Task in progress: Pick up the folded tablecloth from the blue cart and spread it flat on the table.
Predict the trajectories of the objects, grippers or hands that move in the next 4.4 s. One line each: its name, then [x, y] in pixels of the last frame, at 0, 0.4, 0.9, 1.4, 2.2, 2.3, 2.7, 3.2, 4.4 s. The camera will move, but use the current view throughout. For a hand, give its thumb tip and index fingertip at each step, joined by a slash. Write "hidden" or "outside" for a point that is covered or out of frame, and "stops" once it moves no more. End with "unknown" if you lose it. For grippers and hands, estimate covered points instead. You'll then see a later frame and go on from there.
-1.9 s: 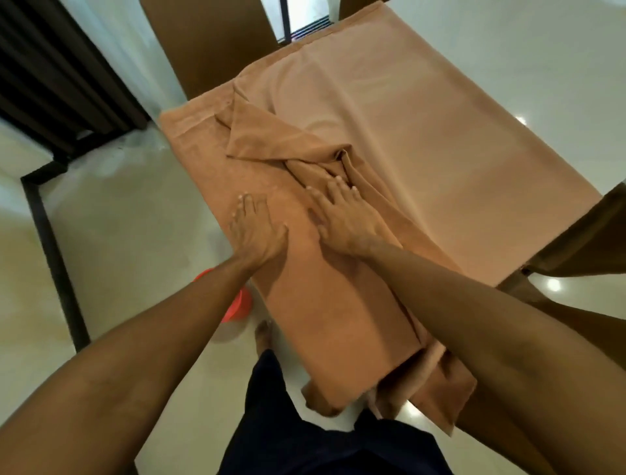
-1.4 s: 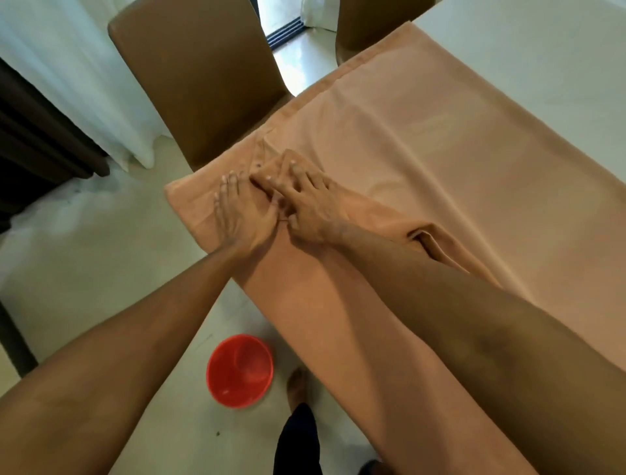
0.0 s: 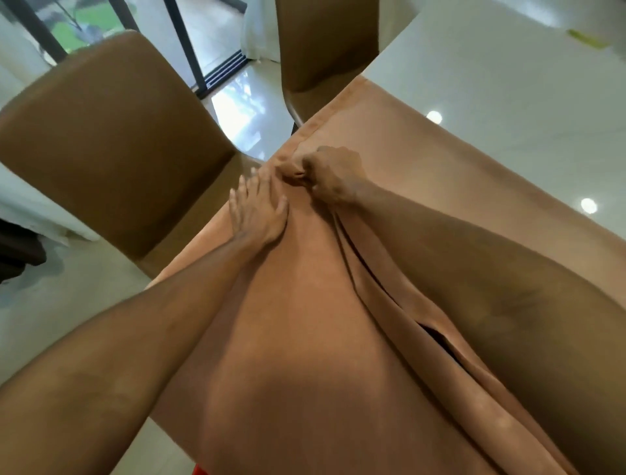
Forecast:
orange-brown tablecloth: [367, 289] [399, 268] [377, 265] [409, 262] [430, 267] [463, 266] [536, 303] [554, 329] outside
left hand: [282, 196]/[263, 167] [288, 201]/[267, 175] [346, 164]/[333, 137] [348, 170]/[330, 142] [493, 327]/[461, 287] [494, 332]/[462, 288] [488, 328]/[460, 287] [617, 426]/[573, 370] outside
right hand: [311, 182]/[313, 175] [386, 144]/[396, 121] [340, 164]/[338, 143] [425, 139]/[425, 110] [503, 318]/[496, 290] [557, 297]/[546, 290] [621, 383]/[622, 335] outside outside

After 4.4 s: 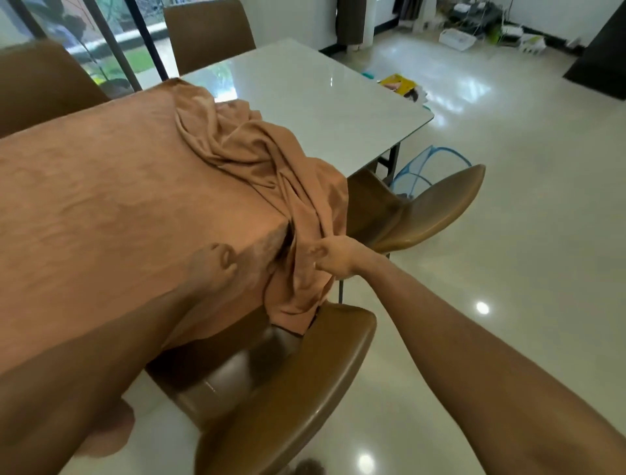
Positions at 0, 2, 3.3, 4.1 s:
orange-brown tablecloth: [191, 191] [292, 106] [304, 103] [321, 91]
left hand: [234, 265]/[231, 258] [351, 129]/[333, 140] [382, 133]/[384, 136] [388, 109]/[388, 112]
right hand: [315, 262]/[311, 253] [381, 132]/[370, 138] [385, 132]/[378, 136] [365, 100]/[350, 104]

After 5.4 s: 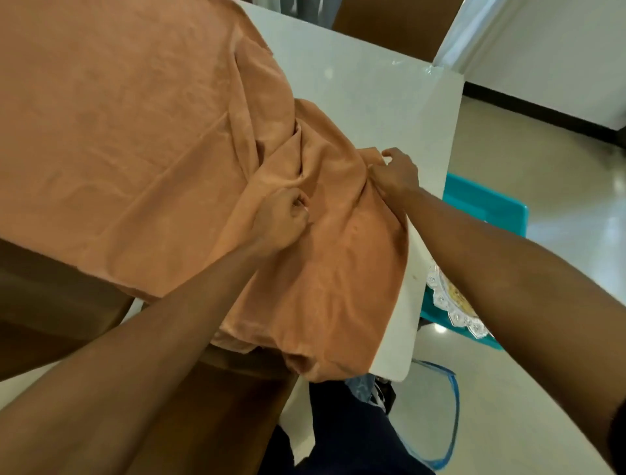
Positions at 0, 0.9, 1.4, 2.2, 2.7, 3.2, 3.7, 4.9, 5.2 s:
orange-brown tablecloth: [201, 157] [248, 131] [268, 122] [294, 103] [296, 78] [281, 90] [282, 96] [237, 166] [239, 182]
left hand: [303, 212]/[307, 209] [357, 175]/[352, 154] [409, 138]/[398, 116] [410, 108]/[403, 88] [428, 75]/[422, 70] [401, 89]/[395, 71] [393, 111]/[392, 98] [335, 257]/[334, 233] [332, 256]/[333, 234]
right hand: [371, 162]/[380, 154] [383, 136]/[391, 123] [434, 102]/[434, 105] [428, 89]/[438, 77] [449, 78]/[457, 69] [411, 76]/[424, 65] [419, 69]/[433, 57] [410, 243]/[424, 223] [367, 295]/[391, 269]

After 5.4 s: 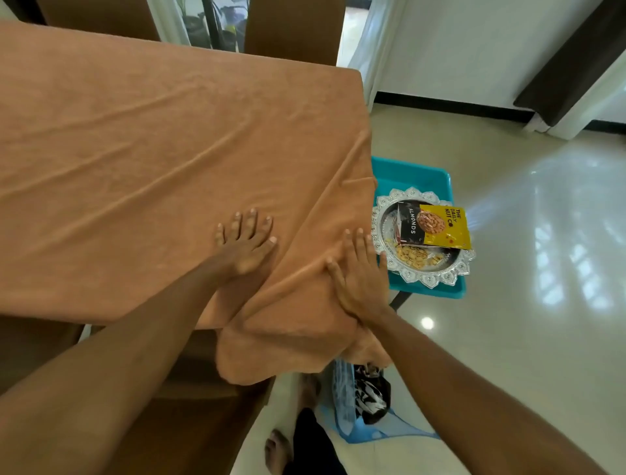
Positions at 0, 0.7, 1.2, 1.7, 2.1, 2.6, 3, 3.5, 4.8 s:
orange-brown tablecloth: [156, 171] [161, 177] [122, 179] [137, 151] [175, 133] [205, 107] [179, 108] [159, 126] [10, 151]
left hand: [274, 238]/[269, 216] [284, 253]/[267, 216] [286, 290]/[277, 258] [247, 221]/[236, 199] [283, 143]/[273, 127] [305, 102]/[294, 87] [278, 97]/[270, 86] [115, 194]/[106, 180] outside
right hand: [331, 257]/[351, 230] [325, 273]/[341, 248] [304, 274]/[314, 251] [279, 210]/[283, 194] [301, 123]/[306, 113] [322, 75]/[332, 69] [309, 83]/[319, 77] [157, 182]/[168, 165] outside/[6, 203]

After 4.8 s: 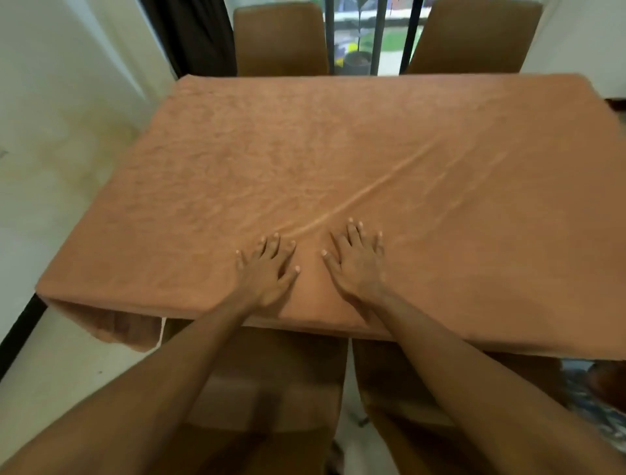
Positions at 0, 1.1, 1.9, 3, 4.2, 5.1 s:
orange-brown tablecloth: [357, 181] [181, 172] [234, 152] [242, 115] [340, 138] [262, 114]
left hand: [298, 266]/[292, 240] [55, 238]/[79, 220] [136, 135]/[152, 133] [193, 84]/[206, 77] [303, 94]/[319, 86] [199, 82]/[213, 79]
right hand: [326, 249]/[334, 230] [75, 237]/[92, 219] [128, 168]/[142, 151] [217, 100]/[238, 99] [328, 113]/[349, 115] [171, 90]/[194, 89]

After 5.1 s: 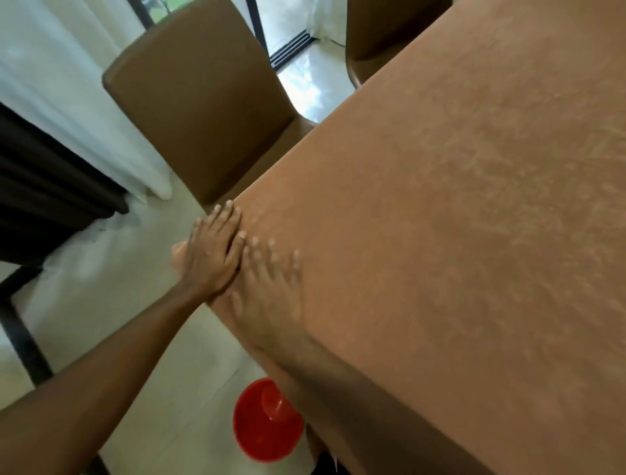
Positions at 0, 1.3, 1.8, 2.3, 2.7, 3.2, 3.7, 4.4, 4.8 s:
orange-brown tablecloth: [479, 196] [619, 324] outside outside outside outside outside outside outside
left hand: [242, 232]/[237, 208] outside/[621, 443] outside/[621, 416] outside/[621, 414] outside outside outside outside outside
right hand: [234, 284]/[249, 248] outside outside outside outside outside outside outside outside

